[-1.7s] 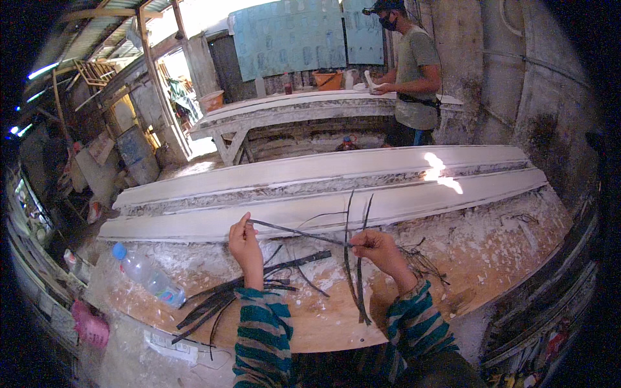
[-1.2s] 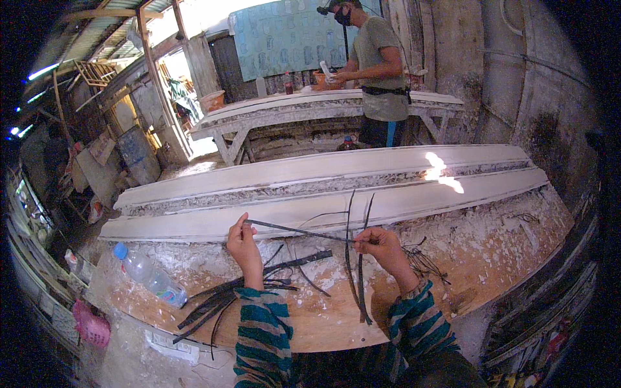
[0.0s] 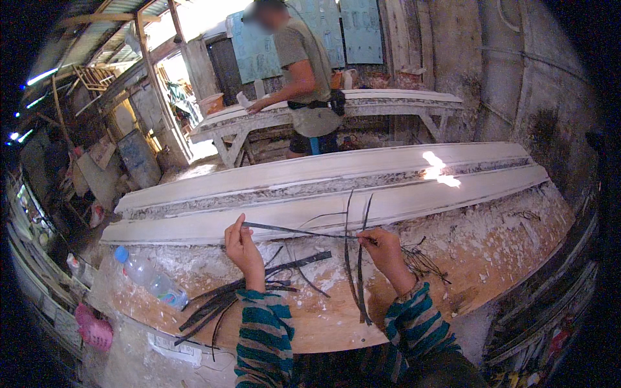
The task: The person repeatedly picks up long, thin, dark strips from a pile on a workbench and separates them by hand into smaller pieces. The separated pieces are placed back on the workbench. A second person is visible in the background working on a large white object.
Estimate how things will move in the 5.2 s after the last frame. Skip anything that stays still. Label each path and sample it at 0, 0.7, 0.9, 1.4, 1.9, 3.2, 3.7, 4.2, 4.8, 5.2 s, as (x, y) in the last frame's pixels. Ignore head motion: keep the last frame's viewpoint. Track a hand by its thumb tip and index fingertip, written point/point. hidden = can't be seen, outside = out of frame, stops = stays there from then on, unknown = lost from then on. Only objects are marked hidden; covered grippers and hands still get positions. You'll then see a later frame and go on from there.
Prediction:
long thin black strip: (299, 232) (343, 221) (353, 218) (359, 220) (360, 219) (368, 213) (324, 211) (312, 205) (310, 234) (314, 239)
left hand: (244, 227)/(243, 215) (283, 234)/(283, 228) (289, 238)/(289, 233) (295, 241)/(295, 235) (299, 243)/(300, 237) (308, 246)/(310, 242) (347, 252)/(346, 244) (333, 246)/(332, 245) (339, 249)/(339, 249) (341, 252)/(338, 247)
right hand: (362, 241)/(362, 234) (406, 216)/(403, 217) (417, 210)/(413, 209) (424, 208)/(421, 206) (429, 207)/(424, 202) (434, 207)/(431, 201) (359, 239)/(357, 238) (355, 242)/(352, 241) (347, 250)/(345, 248) (348, 250)/(346, 247)

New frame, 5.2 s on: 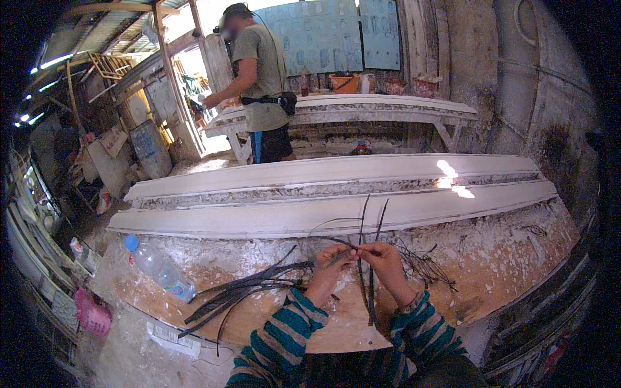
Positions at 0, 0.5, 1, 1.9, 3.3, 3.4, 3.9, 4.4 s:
long thin black strip: (328, 240) (316, 243) (307, 219) (352, 233) (326, 222) (326, 222) (324, 225) (318, 240)
left hand: (354, 254)/(352, 250) (353, 253)/(354, 250) (340, 245)/(343, 244) (361, 266)/(357, 268) (342, 253)/(346, 255) (343, 253)/(348, 254) (349, 250)/(351, 253) (354, 252)/(354, 250)
right hand: (361, 253)/(359, 250) (359, 255)/(357, 252) (361, 250)/(359, 247) (367, 247)/(369, 233) (359, 261)/(352, 253) (360, 262)/(353, 255) (357, 258)/(358, 253) (364, 249)/(363, 251)

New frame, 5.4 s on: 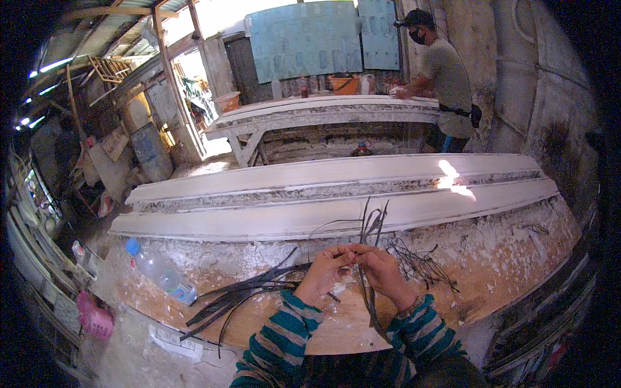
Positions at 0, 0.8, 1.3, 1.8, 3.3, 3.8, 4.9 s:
long thin black strip: (370, 227) (365, 238) (364, 260) (363, 266) (368, 275) (367, 277) (354, 256)
left hand: (351, 253)/(352, 254) (353, 256)/(351, 248) (357, 255)/(346, 244) (354, 252)/(343, 241) (356, 256)/(357, 252) (350, 253)/(352, 256) (336, 239)/(336, 242)
right hand: (361, 263)/(357, 259) (361, 255)/(362, 253) (364, 249)/(366, 248) (363, 254)/(364, 248) (360, 257)/(362, 254) (356, 261)/(357, 254) (350, 268)/(352, 256)

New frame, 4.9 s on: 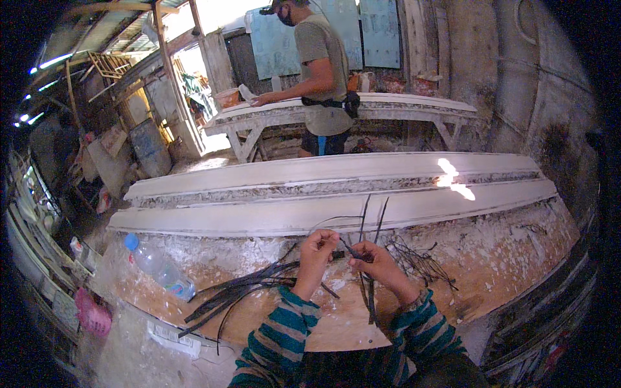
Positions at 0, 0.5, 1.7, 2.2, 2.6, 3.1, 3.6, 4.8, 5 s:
long thin black strip: (353, 253) (351, 249) (343, 241) (365, 248) (357, 240) (332, 253) (364, 255) (361, 253) (377, 259)
left hand: (336, 236)/(336, 238) (340, 238)/(338, 230) (327, 239)/(325, 238) (358, 264)/(355, 262) (340, 247)/(334, 245) (319, 234)/(319, 234) (358, 271)/(353, 268) (354, 262)/(352, 259) (368, 279)/(363, 278)
right hand: (349, 264)/(352, 253) (353, 265)/(353, 260) (376, 245)/(368, 236) (375, 244)/(379, 238) (379, 239)/(379, 234) (349, 280)/(346, 273) (374, 244)/(375, 242) (366, 253)/(373, 252) (383, 238)/(387, 237)

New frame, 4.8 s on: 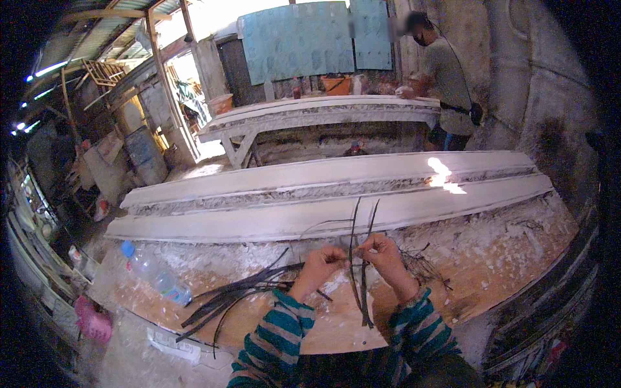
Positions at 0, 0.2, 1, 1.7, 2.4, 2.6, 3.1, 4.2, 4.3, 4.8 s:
long thin black strip: (353, 255) (369, 261) (338, 258) (342, 245) (353, 255) (367, 259) (322, 255) (338, 248) (335, 249) (338, 260)
left hand: (346, 264)/(345, 262) (360, 281)/(356, 280) (327, 250)/(325, 248) (323, 242)/(319, 246) (346, 264)/(343, 262) (360, 281)/(354, 280) (311, 238)/(309, 241) (325, 244)/(320, 250) (321, 243)/(318, 248) (330, 252)/(329, 252)
right hand: (358, 255)/(365, 254) (375, 239)/(379, 239) (350, 271)/(348, 266) (361, 250)/(363, 245) (360, 251)/(364, 250) (373, 239)/(377, 237) (337, 278)/(336, 274) (359, 252)/(362, 249) (355, 257)/(357, 254) (347, 270)/(349, 267)

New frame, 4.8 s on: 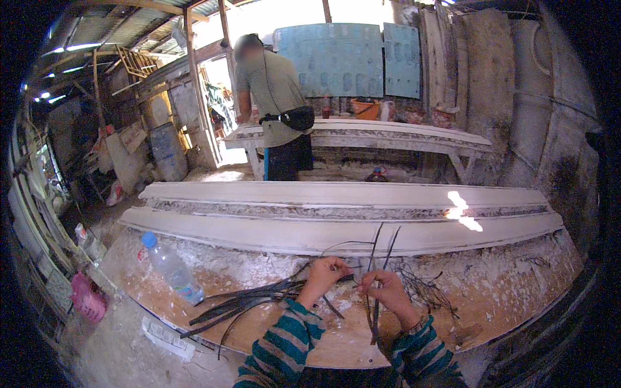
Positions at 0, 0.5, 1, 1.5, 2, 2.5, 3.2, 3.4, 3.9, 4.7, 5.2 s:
long thin black strip: (355, 279) (368, 269) (342, 274) (375, 286) (342, 279) (374, 279) (382, 276) (364, 267) (353, 275) (378, 273) (347, 275)
left hand: (348, 271)/(347, 271) (353, 281)/(348, 280) (339, 260)/(336, 260) (368, 304)/(364, 301) (337, 259)/(335, 260) (366, 287)/(364, 284) (374, 291)/(368, 293) (349, 265)/(343, 268) (343, 261)/(341, 260) (366, 288)/(365, 288) (341, 258)/(335, 259)
right hand: (362, 290)/(365, 287) (383, 267)/(386, 263) (351, 297)/(352, 295) (379, 267)/(386, 267) (350, 307)/(350, 301) (381, 270)/(390, 272) (388, 262)/(390, 259) (382, 267)/(384, 266) (358, 297)/(358, 292) (387, 263)/(391, 260) (359, 297)/(360, 295)

